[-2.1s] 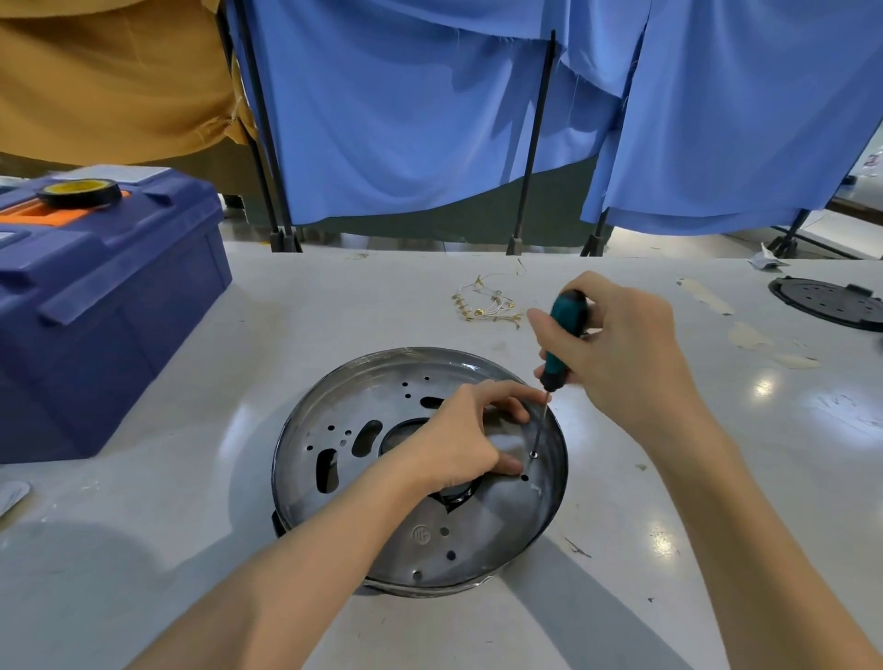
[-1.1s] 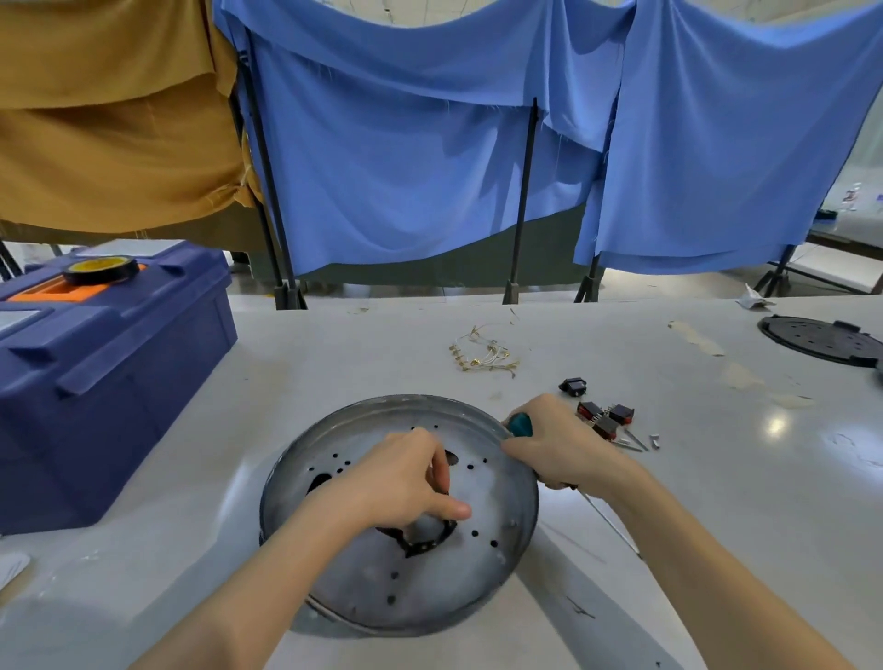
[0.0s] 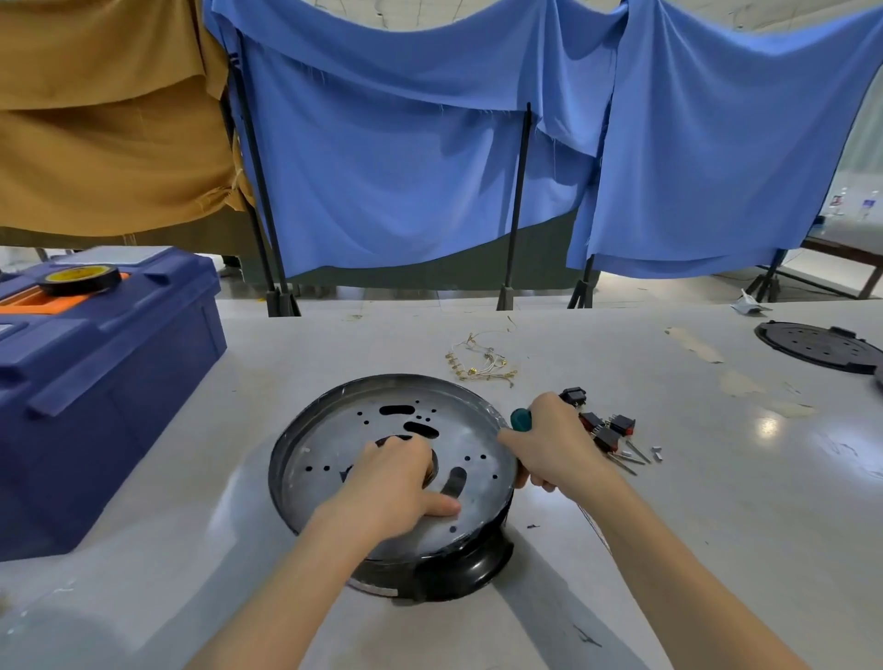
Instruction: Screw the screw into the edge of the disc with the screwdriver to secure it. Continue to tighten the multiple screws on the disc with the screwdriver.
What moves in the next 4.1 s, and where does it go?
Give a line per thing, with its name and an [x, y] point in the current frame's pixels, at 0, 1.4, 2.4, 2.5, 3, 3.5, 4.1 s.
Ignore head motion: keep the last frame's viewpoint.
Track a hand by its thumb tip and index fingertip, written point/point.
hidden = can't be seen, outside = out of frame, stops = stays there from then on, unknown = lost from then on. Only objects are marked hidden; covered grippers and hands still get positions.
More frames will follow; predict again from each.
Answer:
round perforated metal disc with black base: [395, 481] [378, 467] [378, 466] [378, 465] [372, 469] stops
teal-handled screwdriver: [559, 470] [537, 498] stops
bunch of small black and red switches: [600, 423] [574, 417] [561, 406] [557, 406] [522, 411] [534, 425] [534, 425]
left hand: [464, 494]/[424, 487] [499, 449]/[481, 471] [494, 450]/[478, 473] [494, 449]/[476, 476] [489, 455]/[470, 483] [484, 456]/[463, 485] [488, 450]/[460, 492]
right hand: [514, 438]/[528, 439] [540, 426]/[576, 379] [552, 424]/[559, 386] [548, 425]/[553, 387] [517, 428]/[525, 393] [615, 421]/[600, 409] [615, 447]/[598, 437]

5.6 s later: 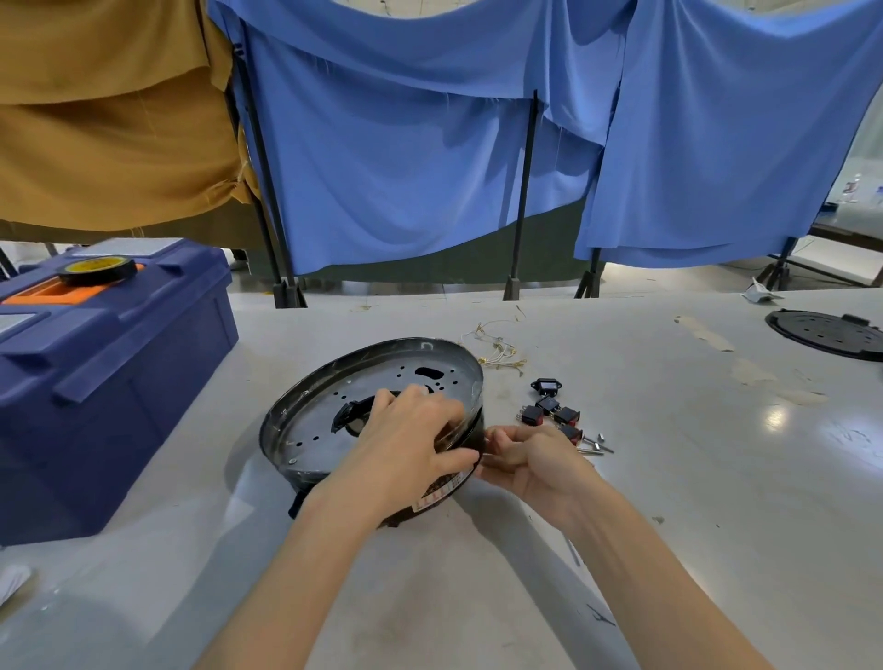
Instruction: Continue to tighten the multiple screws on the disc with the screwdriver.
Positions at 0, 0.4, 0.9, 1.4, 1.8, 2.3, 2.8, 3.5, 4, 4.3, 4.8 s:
round perforated metal disc with black base: [373, 428] [398, 412] [399, 368] [410, 366] [400, 362] [406, 359] [390, 362] [391, 364] [408, 371] [418, 373] [390, 394]
long silver screw: hidden hidden hidden [466, 366] [468, 346] [434, 350] [415, 329] hidden hidden hidden hidden
left hand: [484, 442]/[445, 437] [489, 386]/[476, 387] [432, 386]/[435, 293] [411, 359]/[409, 263] [390, 385]/[413, 247] [410, 357]/[416, 268] [411, 342]/[403, 260] [415, 344]/[412, 269] [438, 360]/[435, 274] [462, 372]/[448, 269] [435, 425]/[445, 334]
right hand: [490, 453]/[481, 444] [503, 430]/[498, 416] [498, 379]/[482, 365] [468, 371]/[459, 361] [470, 360]/[468, 347] [437, 364]/[436, 355] [425, 334]/[429, 323] [424, 326]/[425, 320] [439, 343]/[467, 345] [463, 349]/[447, 351] [463, 452]/[466, 426]

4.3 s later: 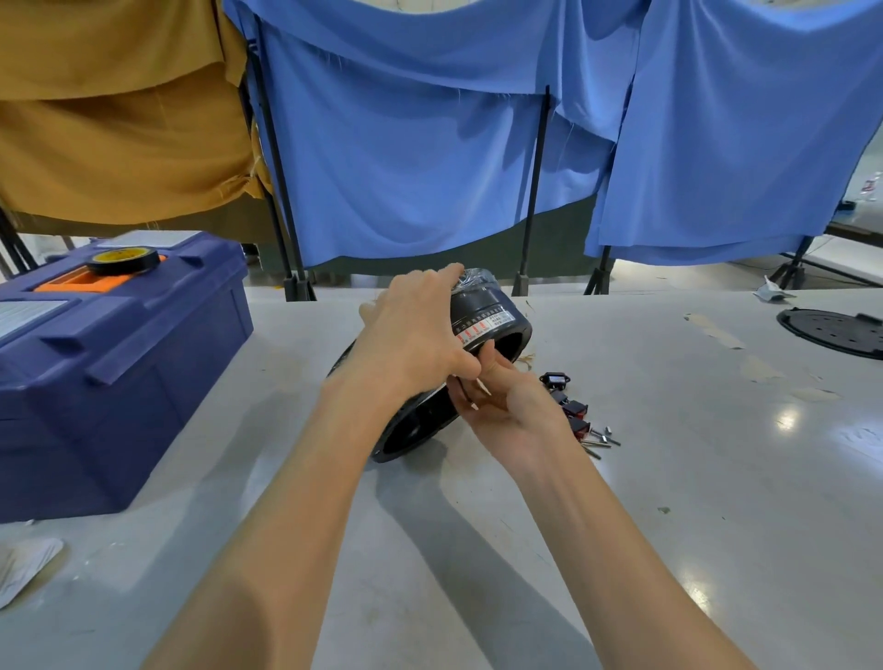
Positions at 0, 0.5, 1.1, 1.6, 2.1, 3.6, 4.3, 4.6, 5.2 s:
round perforated metal disc with black base: [430, 363] [403, 384] [414, 407] [414, 415] [416, 420] [418, 421] [418, 421] [418, 421] [419, 436]
teal-handled screwdriver: [561, 483] [561, 483] [561, 483] [561, 483] [561, 483] [561, 483] [548, 463] [554, 445] [521, 399]
long silver screw: hidden hidden hidden hidden hidden [541, 392] [451, 444] [455, 458] [455, 474]
left hand: [474, 362]/[461, 262] [446, 414]/[457, 326] [456, 462]/[481, 408] [450, 483]/[463, 466] [438, 483]/[450, 468] [470, 407]/[477, 390] [448, 422]/[450, 429] [454, 433]/[455, 442] [453, 448]/[452, 455]
right hand: [475, 340]/[460, 342] [473, 441]/[477, 415] [472, 475]/[463, 487] [492, 469]/[495, 458] [520, 467]/[496, 462] [523, 401]/[520, 404] [526, 440]/[555, 431] [544, 431]/[554, 432] [526, 422]/[516, 404]

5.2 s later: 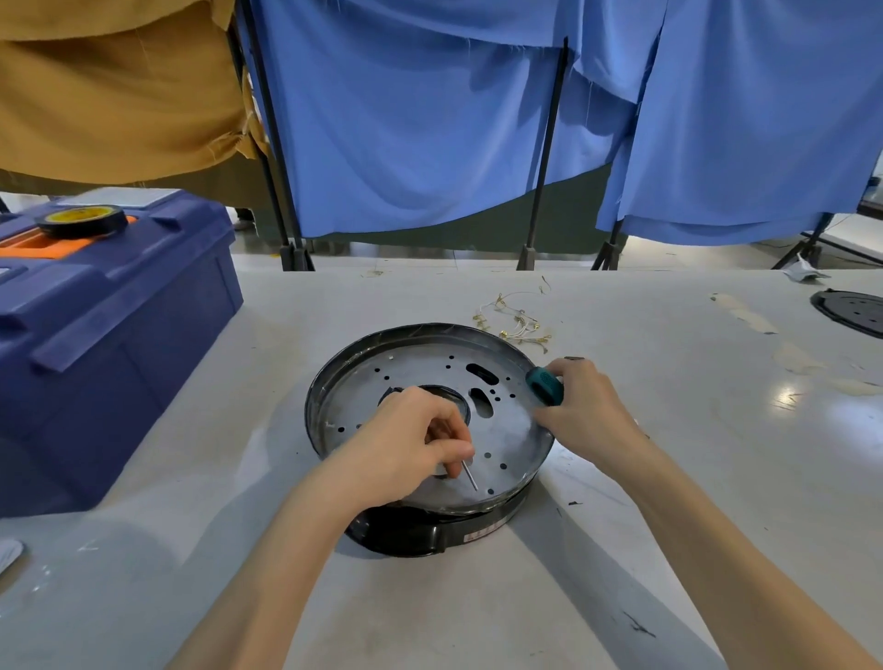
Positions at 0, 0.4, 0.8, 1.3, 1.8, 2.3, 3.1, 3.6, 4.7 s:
round perforated metal disc with black base: [429, 431] [429, 444] stops
teal-handled screwdriver: [555, 397] [558, 406] [558, 407] [558, 407] [566, 391] [543, 421] [544, 423] [511, 445] [498, 433]
long silver screw: [470, 477] [490, 496] [488, 498] [489, 505] stops
left hand: [468, 445]/[467, 454] [489, 464]/[493, 476] [492, 465]/[494, 478] [483, 495]/[509, 494] [482, 500]/[509, 478] [482, 508]/[505, 483] [481, 508]/[503, 483] [508, 504]/[517, 455] [503, 440]/[527, 414]
right hand: [547, 414]/[537, 395] [542, 417]/[546, 396] [541, 418]/[544, 395] [540, 416]/[544, 401] [556, 305]/[557, 367] [533, 349]/[557, 399] [535, 351]/[557, 399] [472, 368]/[536, 421] [501, 367]/[485, 338]

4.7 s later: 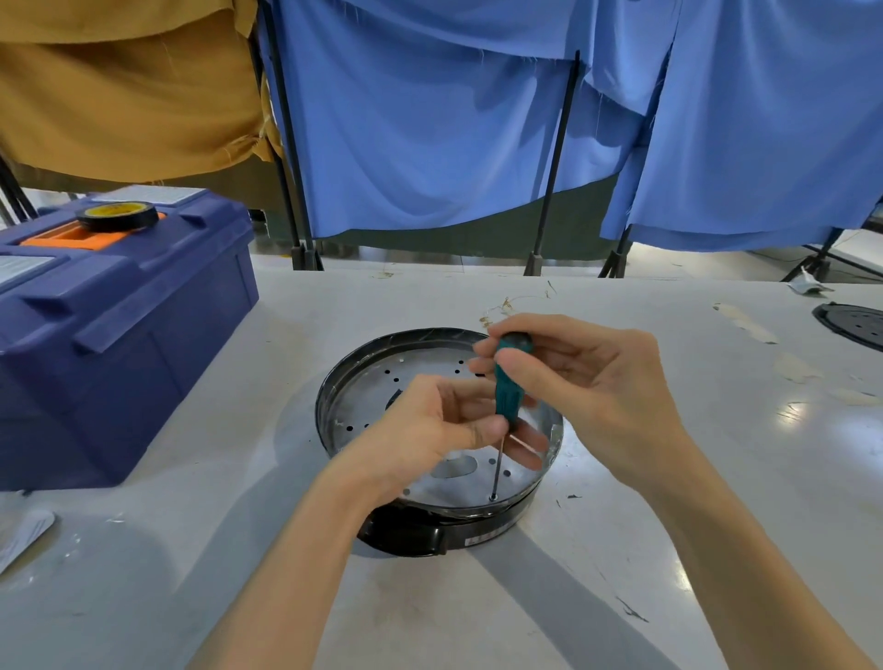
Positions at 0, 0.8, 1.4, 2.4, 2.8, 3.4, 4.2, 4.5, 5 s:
left hand: [508, 430]/[531, 406] [507, 415]/[529, 398] [536, 434]/[538, 401] [526, 440]/[545, 415] [516, 436]/[531, 400] [517, 429]/[535, 420] [511, 417]/[533, 416] [524, 443]/[538, 422] [509, 422]/[534, 422]
right hand: [509, 358]/[494, 331] [495, 359]/[476, 327] [486, 345]/[501, 341] [492, 362]/[482, 342] [486, 365]/[484, 350] [490, 351]/[486, 333] [490, 349]/[479, 322] [477, 354]/[492, 358] [487, 353]/[474, 327]

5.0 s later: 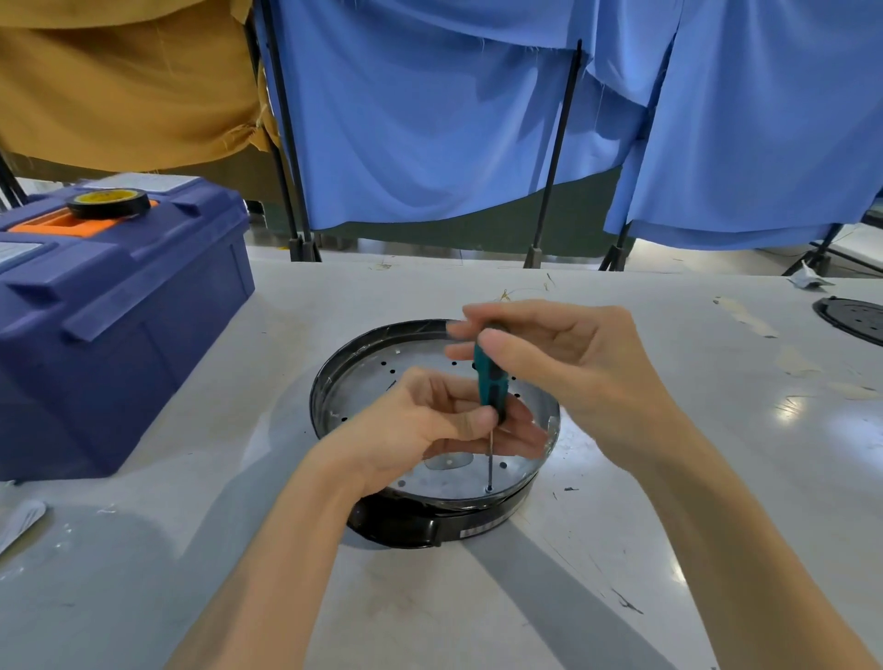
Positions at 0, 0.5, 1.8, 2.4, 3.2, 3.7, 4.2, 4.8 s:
round perforated metal disc with black base: [433, 430] [433, 430] [433, 430] [433, 430] [433, 430] [432, 430] [432, 430] [416, 475]
teal-handled screwdriver: [493, 399] [495, 398] [504, 400] [491, 397] [508, 399] [507, 408] [518, 405] [539, 417]
left hand: [504, 413]/[529, 412] [495, 411]/[521, 406] [507, 404]/[529, 386] [497, 410]/[518, 407] [482, 427]/[491, 419] [453, 481]/[445, 454] [472, 455]/[441, 449] [471, 478]/[418, 478]
right hand: [482, 342]/[469, 316] [483, 333]/[473, 312] [489, 348]/[477, 319] [458, 348]/[484, 322] [478, 355]/[500, 333] [469, 347]/[494, 360] [489, 331]/[507, 353] [498, 336]/[523, 363]

